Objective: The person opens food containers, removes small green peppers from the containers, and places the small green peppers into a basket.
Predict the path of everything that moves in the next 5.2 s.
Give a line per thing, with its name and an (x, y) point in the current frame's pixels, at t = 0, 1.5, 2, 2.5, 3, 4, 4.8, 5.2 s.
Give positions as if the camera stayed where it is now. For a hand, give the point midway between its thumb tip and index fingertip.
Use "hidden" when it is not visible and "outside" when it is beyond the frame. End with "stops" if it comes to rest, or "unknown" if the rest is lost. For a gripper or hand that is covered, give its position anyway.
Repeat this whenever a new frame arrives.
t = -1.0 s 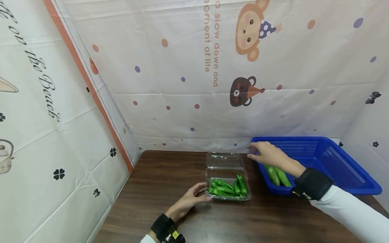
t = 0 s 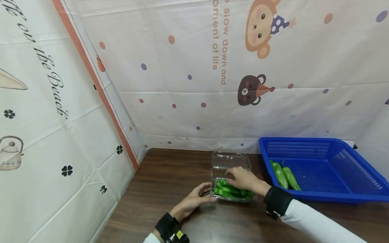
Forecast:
small green pepper: (229, 185) (234, 171) (258, 153) (281, 155) (277, 170) stops
right hand: (227, 181) (230, 161) (255, 144) (280, 145) (278, 159) (267, 156) (226, 176) (221, 184)

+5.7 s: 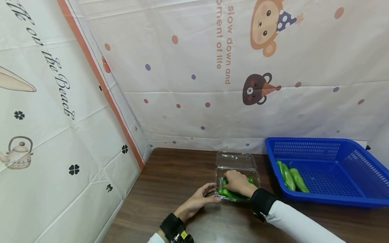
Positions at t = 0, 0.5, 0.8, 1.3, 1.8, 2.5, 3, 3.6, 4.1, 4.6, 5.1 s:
bunch of small green peppers: (232, 187) (232, 179) (232, 171) (237, 159) (268, 144) (304, 155) (299, 173) (299, 179) (295, 177) stops
right hand: (225, 186) (223, 172) (224, 162) (231, 151) (262, 135) (300, 144) (296, 160) (293, 167) (282, 158) (244, 158) (231, 183)

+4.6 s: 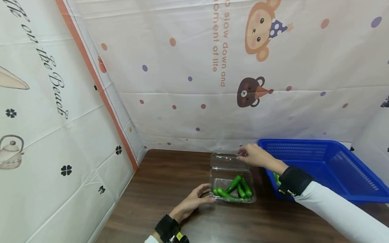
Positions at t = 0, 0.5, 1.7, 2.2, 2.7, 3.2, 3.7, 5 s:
small green pepper: (234, 184) (232, 187) (227, 165) (233, 142) (257, 139) (282, 144) (283, 159) hidden
right hand: (238, 159) (226, 183) (228, 170) (234, 145) (258, 142) (282, 148) (282, 163) (248, 161)

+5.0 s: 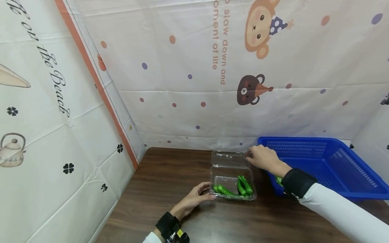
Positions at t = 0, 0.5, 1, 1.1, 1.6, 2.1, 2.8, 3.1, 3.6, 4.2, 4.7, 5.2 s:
bunch of small green peppers: (225, 192) (225, 192) (223, 191) (223, 190) (224, 189) (223, 186) (226, 164) (229, 148) (262, 140) (291, 147) (288, 162) (285, 169)
right hand: (248, 159) (221, 184) (217, 193) (217, 193) (220, 193) (219, 188) (221, 167) (224, 151) (253, 137) (283, 141) (283, 154) (278, 163)

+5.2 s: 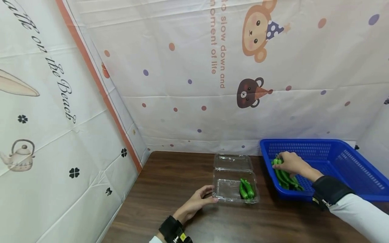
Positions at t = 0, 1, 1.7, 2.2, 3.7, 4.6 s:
bunch of small green peppers: (283, 171) (308, 180) stops
bunch of small green peppers: (246, 189) (246, 189) (246, 189) (246, 189) (228, 189) (226, 189)
right hand: (279, 165) (284, 161) (255, 156) (237, 179) (227, 193) (227, 195)

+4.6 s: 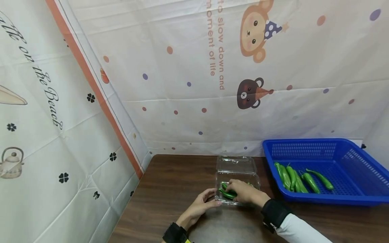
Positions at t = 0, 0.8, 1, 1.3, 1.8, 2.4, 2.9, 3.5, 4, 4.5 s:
bunch of small green peppers: (229, 193) (235, 158) (240, 150) (248, 146) (258, 145) (273, 147) (289, 147) (297, 148) (291, 168) (291, 174)
right hand: (231, 199) (232, 162) (237, 154) (245, 149) (255, 148) (270, 150) (285, 150) (294, 151) (290, 170) (288, 172)

